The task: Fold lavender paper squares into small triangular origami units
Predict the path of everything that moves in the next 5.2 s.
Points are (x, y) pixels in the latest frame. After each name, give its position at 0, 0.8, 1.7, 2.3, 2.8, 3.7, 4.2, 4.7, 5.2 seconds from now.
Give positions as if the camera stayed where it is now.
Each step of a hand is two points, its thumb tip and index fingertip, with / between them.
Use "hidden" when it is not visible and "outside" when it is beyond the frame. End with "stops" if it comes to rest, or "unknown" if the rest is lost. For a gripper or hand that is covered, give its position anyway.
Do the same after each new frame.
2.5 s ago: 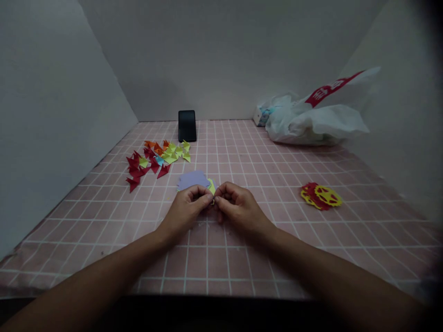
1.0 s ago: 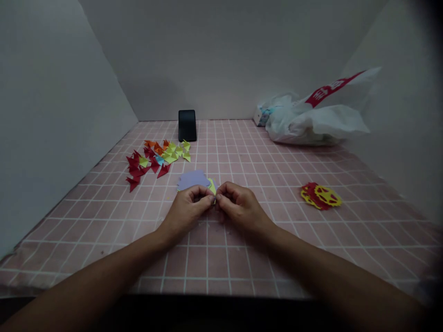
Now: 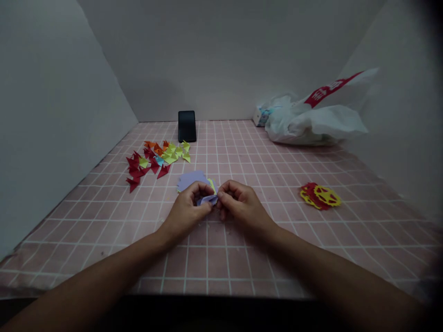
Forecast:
small folded lavender paper: (210, 199) (209, 203) (210, 204) (211, 205) (213, 205) (214, 202) (215, 204) (210, 209) (211, 206)
left hand: (214, 202)/(212, 194) (210, 203)/(215, 200) (210, 204)/(214, 201) (209, 205)/(210, 207) (208, 204)/(211, 207) (209, 202)/(211, 204) (213, 198)/(214, 199) stops

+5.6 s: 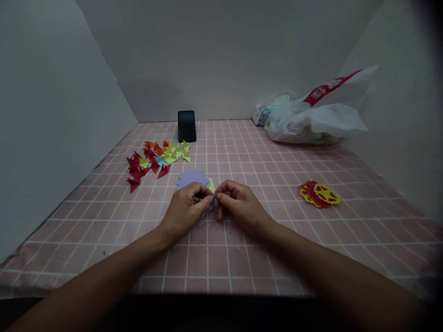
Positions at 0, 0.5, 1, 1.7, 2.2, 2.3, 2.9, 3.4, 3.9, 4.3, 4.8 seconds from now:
left hand: (212, 196)/(214, 200) (214, 198)/(212, 203) (215, 195)/(213, 200) (213, 191)/(212, 192) (216, 195)/(213, 192) (216, 195)/(214, 192) (215, 194)/(211, 187) (216, 198)/(211, 185) (215, 199)/(214, 185) (213, 191)/(215, 193) (217, 195)/(218, 196)

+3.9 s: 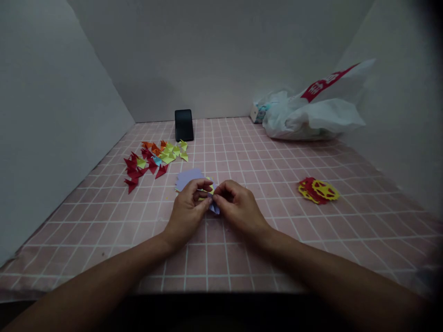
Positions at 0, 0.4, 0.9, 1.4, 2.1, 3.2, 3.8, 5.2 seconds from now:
small folded lavender paper: (214, 205) (216, 202) (216, 203) (215, 202) (212, 196) stops
left hand: (213, 198)/(211, 184) (211, 190)/(213, 192) (214, 194)/(215, 195) (214, 192)/(213, 196) (211, 191)/(212, 196) stops

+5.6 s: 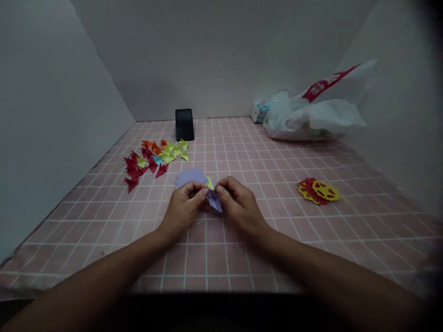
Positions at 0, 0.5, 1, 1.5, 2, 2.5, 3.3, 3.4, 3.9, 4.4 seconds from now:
small folded lavender paper: (215, 201) (213, 203) (215, 206) (214, 207) (213, 206) (201, 202) (212, 192) (212, 193) stops
left hand: (212, 189)/(210, 193) (211, 190)/(209, 194) (213, 191)/(211, 195) (211, 192)/(210, 197) (211, 190)/(210, 196) (196, 183)/(193, 183) (213, 192)/(208, 187) (215, 193)/(209, 190) (215, 192)/(207, 191) (216, 195)/(209, 194)
right hand: (217, 189)/(217, 196) (212, 191)/(214, 196) (211, 194)/(216, 199) (211, 194)/(215, 201) (210, 196)/(215, 202) (202, 209)/(209, 202) (215, 189)/(215, 188) (214, 189)/(214, 189) (215, 186)/(219, 188) (216, 188)/(219, 191)

